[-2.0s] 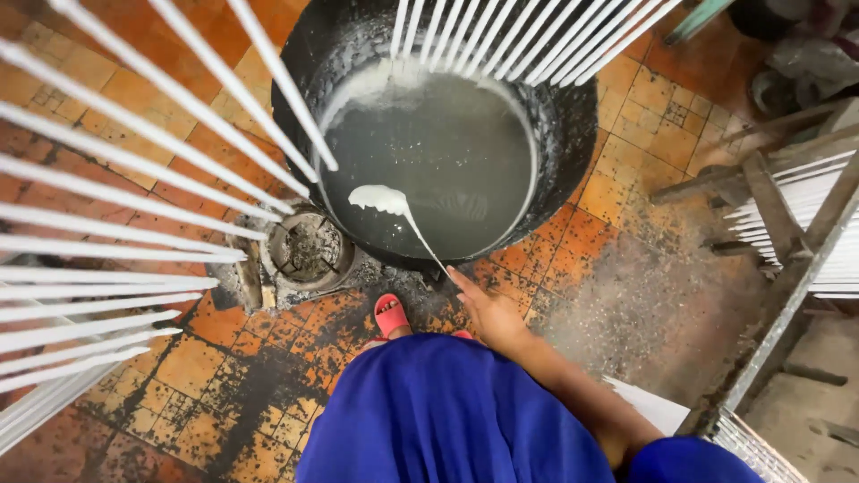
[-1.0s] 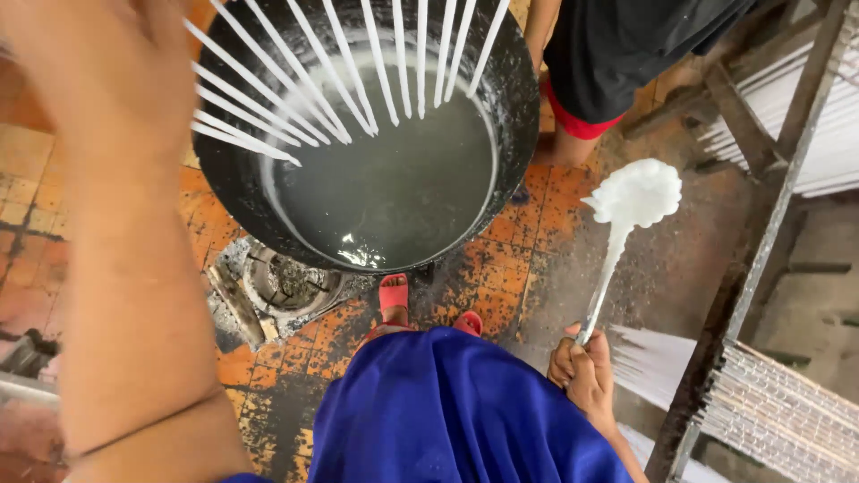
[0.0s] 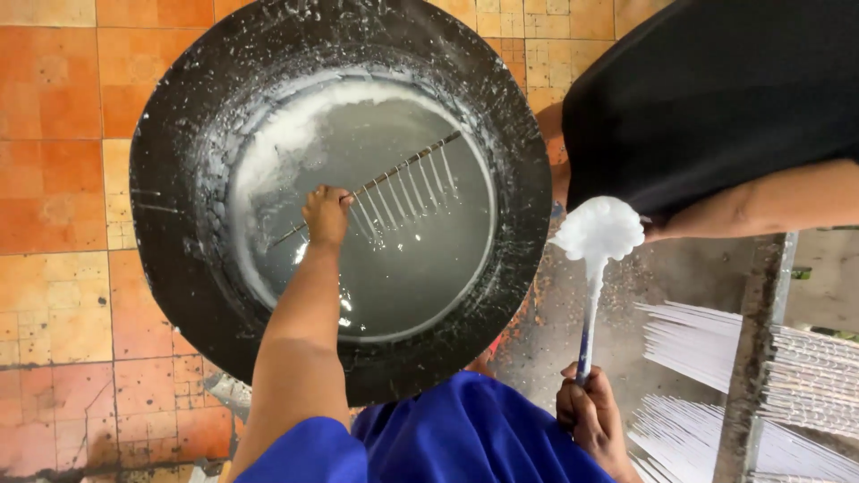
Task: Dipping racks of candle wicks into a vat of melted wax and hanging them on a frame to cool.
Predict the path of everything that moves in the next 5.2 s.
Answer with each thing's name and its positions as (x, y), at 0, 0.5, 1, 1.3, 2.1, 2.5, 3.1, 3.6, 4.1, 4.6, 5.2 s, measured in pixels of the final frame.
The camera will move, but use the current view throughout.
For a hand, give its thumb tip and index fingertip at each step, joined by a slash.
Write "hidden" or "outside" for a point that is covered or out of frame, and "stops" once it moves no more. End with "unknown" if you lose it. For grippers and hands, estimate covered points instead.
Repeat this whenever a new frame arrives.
wooden stick with hanging white candles: (376, 199) (369, 194) (294, 152) (297, 189) (359, 392) (306, 404) outside (295, 267) (310, 234) (334, 224) (304, 185)
wax-coated ladle: (595, 279) (606, 271) (609, 281) (659, 206) (819, 37) outside outside outside outside outside hidden
left hand: (349, 194)/(349, 199) (328, 194)/(328, 194) (208, 120)/(204, 132) (165, 159)/(167, 175) outside/(21, 387) outside unknown
right hand: (576, 388)/(566, 378) (584, 380)/(573, 371) (607, 395)/(605, 353) (654, 317)/(631, 287) (835, 82)/(778, 173) outside/(828, 99) outside/(844, 99) outside outside/(845, 78) outside outside

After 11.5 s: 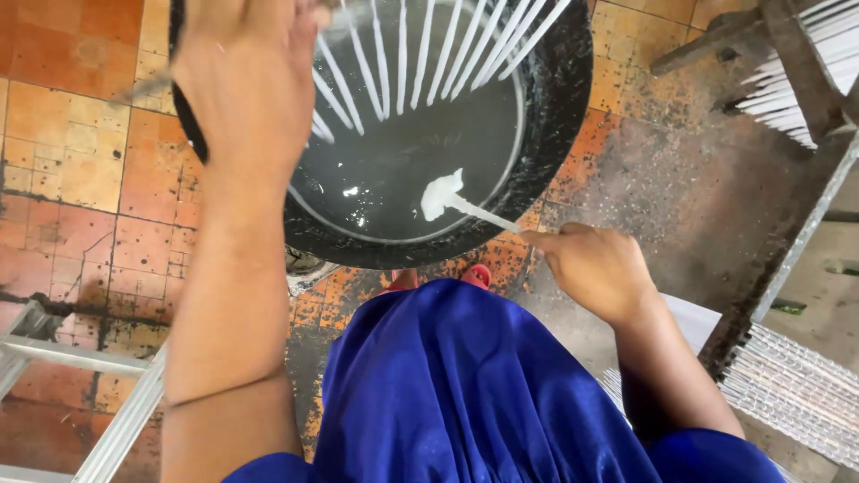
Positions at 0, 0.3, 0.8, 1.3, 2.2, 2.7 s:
wooden stick with hanging white candles: (389, 47) (416, 88) (388, 65) (387, 58) (387, 68) (387, 89)
wax-coated ladle: (476, 212) (480, 217) (466, 192) (479, 187) (504, 234) (504, 244)
left hand: (330, 29)/(315, 21) (358, 98)/(351, 98) (342, 82)/(338, 81) (346, 76)/(340, 77) (304, 79)/(293, 81) (271, 73)/(263, 76)
right hand: (551, 247)/(522, 236) (549, 251)/(522, 246) (531, 232)/(506, 225) (542, 240)/(521, 231) (572, 289)/(557, 283) (583, 297)/(557, 273)

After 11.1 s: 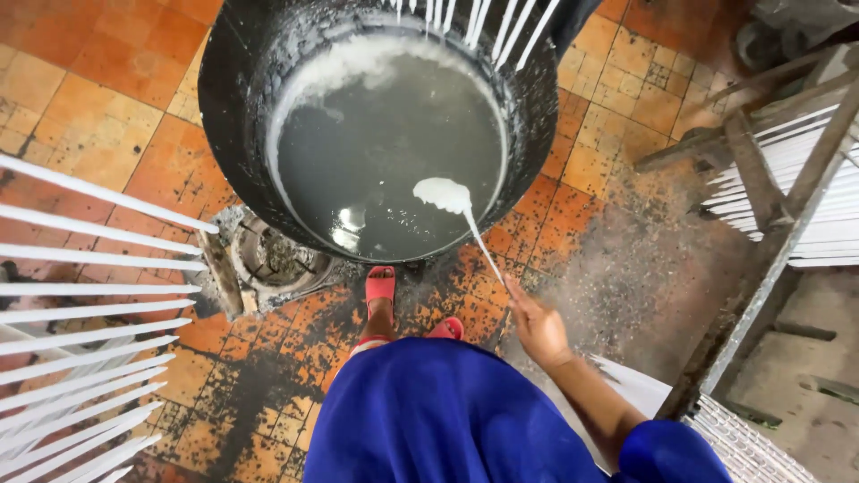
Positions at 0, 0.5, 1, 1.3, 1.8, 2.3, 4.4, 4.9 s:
wooden stick with hanging white candles: hidden hidden (313, 64) (390, 79) (383, 126) (381, 112) hidden hidden
wax-coated ladle: (471, 224) (545, 233) (633, 273) (624, 277) (598, 271) (575, 282) outside outside
right hand: (512, 304)/(505, 281) (563, 329)/(554, 303) (607, 364)/(612, 343) (593, 368)/(584, 339) (567, 351)/(561, 334) (545, 355)/(540, 337) outside outside

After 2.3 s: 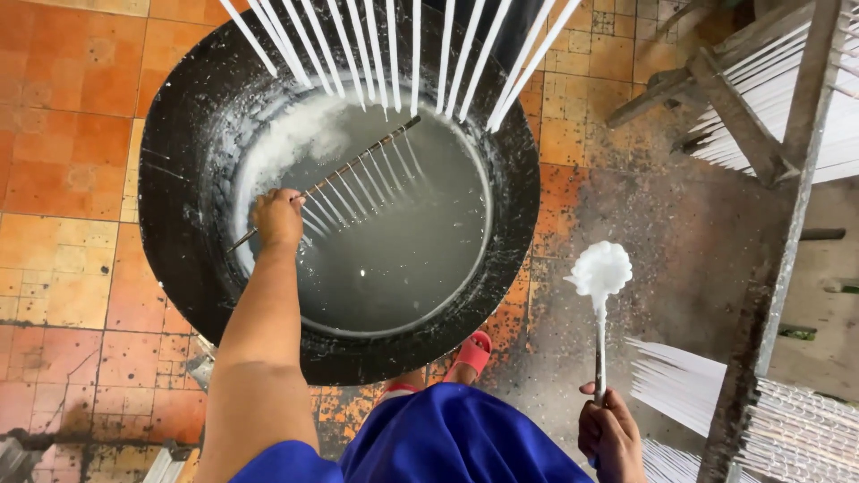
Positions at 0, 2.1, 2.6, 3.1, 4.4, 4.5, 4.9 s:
wooden stick with hanging white candles: (342, 185) hidden hidden outside outside outside outside
wax-coated ladle: (600, 322) outside outside outside outside outside outside
right hand: (593, 410)/(582, 391) outside outside outside outside outside outside

